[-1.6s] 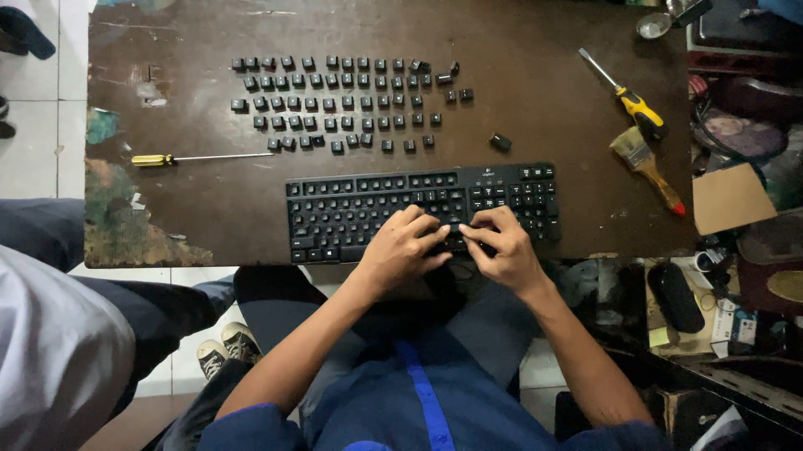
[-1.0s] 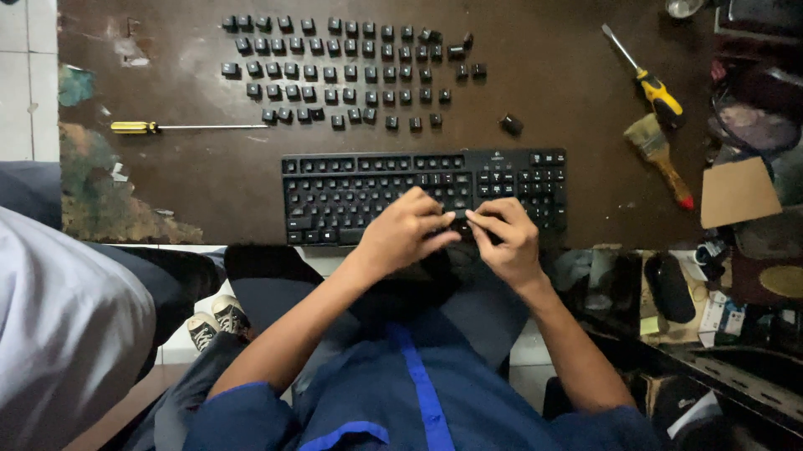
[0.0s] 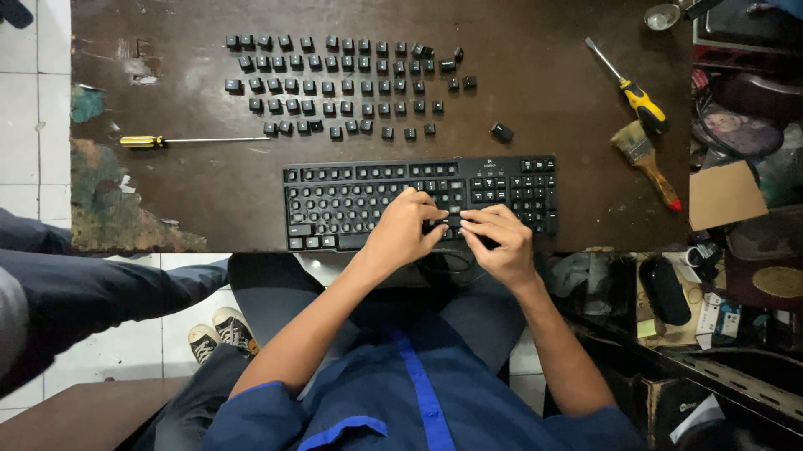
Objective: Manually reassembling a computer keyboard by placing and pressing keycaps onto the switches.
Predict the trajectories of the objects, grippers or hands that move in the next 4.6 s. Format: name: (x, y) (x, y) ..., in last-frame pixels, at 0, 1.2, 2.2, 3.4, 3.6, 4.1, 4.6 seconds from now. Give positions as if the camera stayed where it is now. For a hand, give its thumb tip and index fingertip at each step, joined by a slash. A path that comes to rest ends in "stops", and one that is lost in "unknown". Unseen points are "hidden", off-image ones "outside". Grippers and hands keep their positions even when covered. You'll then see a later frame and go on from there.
wide black keycap: (502, 132) (475, 188) (452, 212) (453, 210) (455, 208) (454, 216) (452, 215)
left hand: (443, 229)/(444, 217) (427, 211)/(433, 199) (446, 219)/(445, 205) (446, 212)/(446, 212) (444, 213)/(448, 211) (447, 218)/(451, 210) (447, 222)/(449, 217)
right hand: (461, 225)/(459, 225) (474, 192)/(470, 182) (464, 219)/(457, 216) (461, 211)/(457, 202) (458, 212)/(454, 205) (457, 217)/(453, 214) (458, 221)/(455, 218)

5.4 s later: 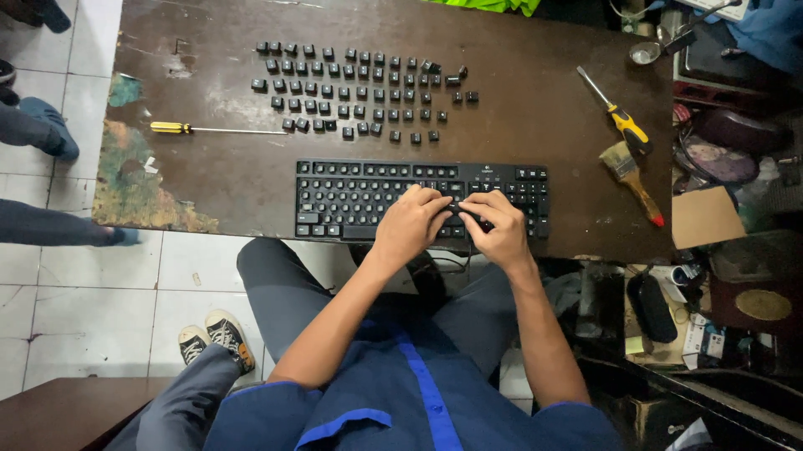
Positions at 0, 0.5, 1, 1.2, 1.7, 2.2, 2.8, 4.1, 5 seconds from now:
small black keycap: (463, 71) (463, 71) (463, 71) (463, 71) (463, 71) (463, 71) (463, 71) (461, 70) (461, 114)
left hand: (446, 214)/(449, 203) (448, 215)/(448, 209) (448, 214)/(447, 209) (445, 211)/(446, 213) (458, 251)/(461, 202) (468, 250)/(471, 204) (644, 410)/(611, 348) (415, 193)/(409, 194) (414, 190)/(410, 192)
right hand: (461, 212)/(460, 205) (460, 213)/(456, 208) (461, 211)/(457, 209) (462, 216)/(458, 210) (500, 204)/(498, 186) (491, 206)/(485, 192) (491, 205)/(482, 197) (465, 79)/(464, 65) (470, 117)/(464, 109)

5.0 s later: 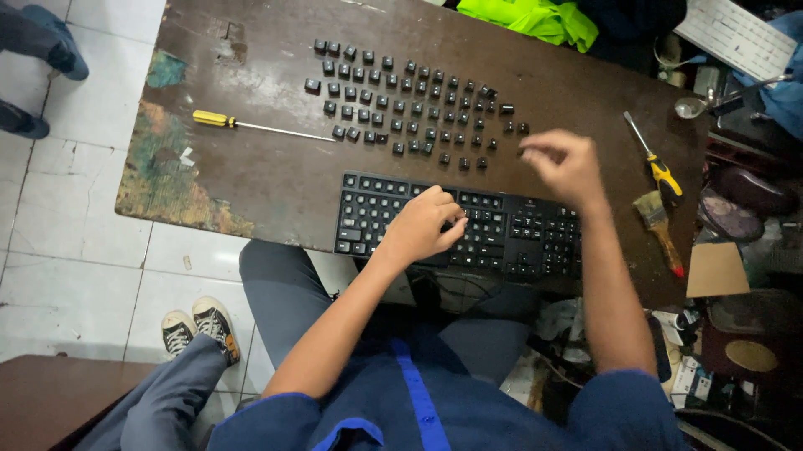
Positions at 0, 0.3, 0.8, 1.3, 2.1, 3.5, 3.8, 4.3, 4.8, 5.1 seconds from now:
small black keycap: (522, 152) (499, 201) (501, 202) (500, 204) (501, 202) hidden hidden hidden hidden hidden
small black keycap: (492, 94) (492, 94) (492, 94) (492, 94) (492, 94) (486, 88) (492, 90) (479, 176) (465, 203) (464, 206)
left hand: (465, 221)/(458, 222) (466, 221)/(460, 222) (466, 222)/(459, 221) (467, 223)/(460, 222) (466, 222)/(461, 220) (464, 222)/(453, 224) (464, 222)/(454, 223) (466, 205)/(463, 172) (458, 207)/(460, 198) (458, 209)/(459, 202)
right hand: (527, 154)/(523, 145) (502, 204)/(497, 195) (503, 204)/(501, 196) (501, 211)/(500, 201) (502, 209)/(500, 196) (495, 97)/(493, 87) (496, 93)/(497, 84) (481, 181)/(479, 177) (470, 208)/(465, 201) (472, 216)/(468, 207)

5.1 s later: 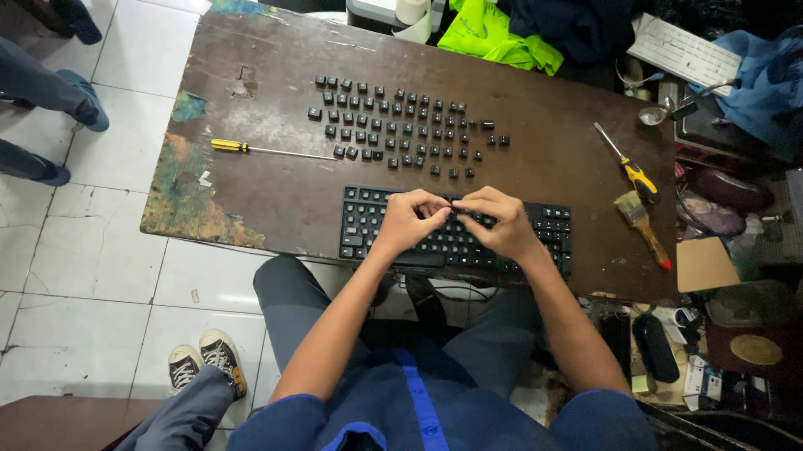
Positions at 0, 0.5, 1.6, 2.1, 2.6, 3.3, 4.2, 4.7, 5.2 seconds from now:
small black keycap: (453, 205) (454, 210) (423, 226) (460, 246) (468, 243) (493, 238) hidden hidden hidden
left hand: (448, 211)/(449, 204) (450, 219)/(455, 202) (417, 237)/(419, 228) (456, 242)/(456, 244) (462, 250)/(466, 235) (479, 251)/(486, 233) (466, 214)/(467, 202) (461, 206)/(460, 195) (474, 187)/(473, 181)
right hand: (461, 214)/(456, 205) (460, 216)/(461, 208) (471, 231)/(469, 225) (459, 254)/(462, 241) (459, 252)/(462, 244) (475, 247)/(477, 242) (536, 226)/(543, 218) stops

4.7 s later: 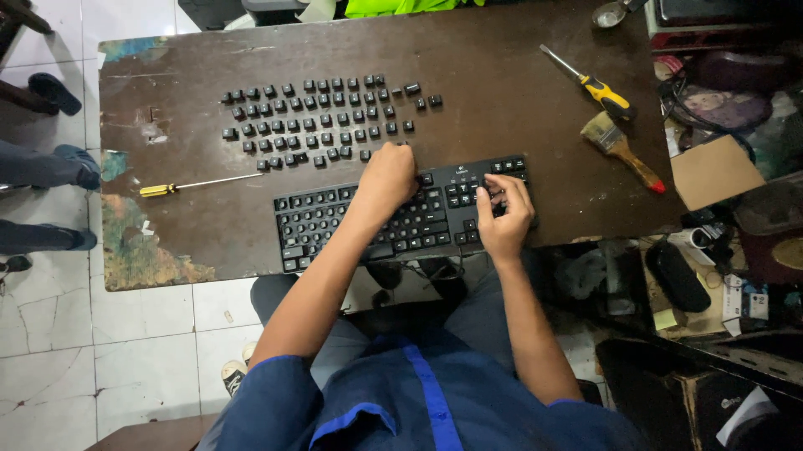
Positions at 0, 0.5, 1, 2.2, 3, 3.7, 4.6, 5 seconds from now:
small black keycap: (379, 79) (379, 79) (372, 67) (399, 188) (412, 177) hidden hidden hidden
left hand: (407, 183)/(403, 171) (419, 158)/(417, 151) (353, 85)/(361, 85) (396, 204)/(400, 184) (409, 183)/(410, 176) (412, 186)/(404, 161) (368, 70)/(366, 65) (372, 69)/(373, 65)
right hand: (481, 188)/(485, 176) (481, 188)/(482, 178) (487, 188)/(482, 184) (476, 184)/(473, 181) (471, 195)/(471, 194) stops

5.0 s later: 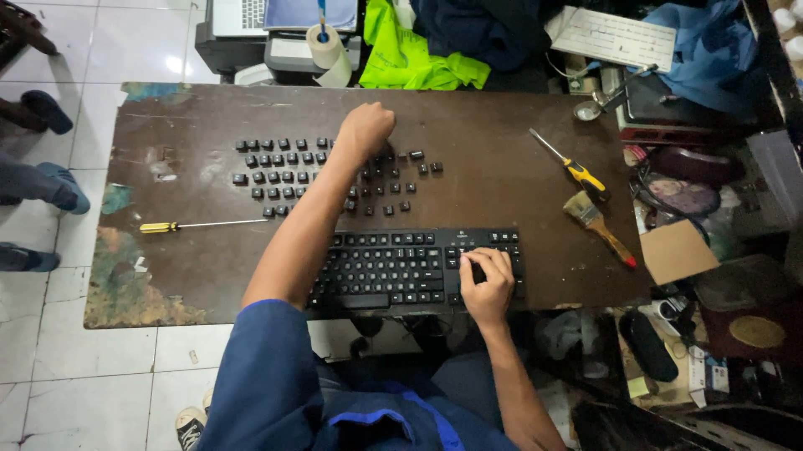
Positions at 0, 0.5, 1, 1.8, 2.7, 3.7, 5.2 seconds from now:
small black keycap: (385, 138) (382, 241) (393, 239) (396, 240) hidden hidden hidden
small black keycap: (362, 145) (362, 145) (362, 145) (362, 145) (365, 142) (372, 260) hidden
left hand: (379, 132)/(380, 129) (381, 252)/(386, 235) (391, 251)/(393, 241) (393, 246)/(391, 247) (356, 145)/(362, 141) (373, 270)/(374, 254) (373, 247)/(374, 242)

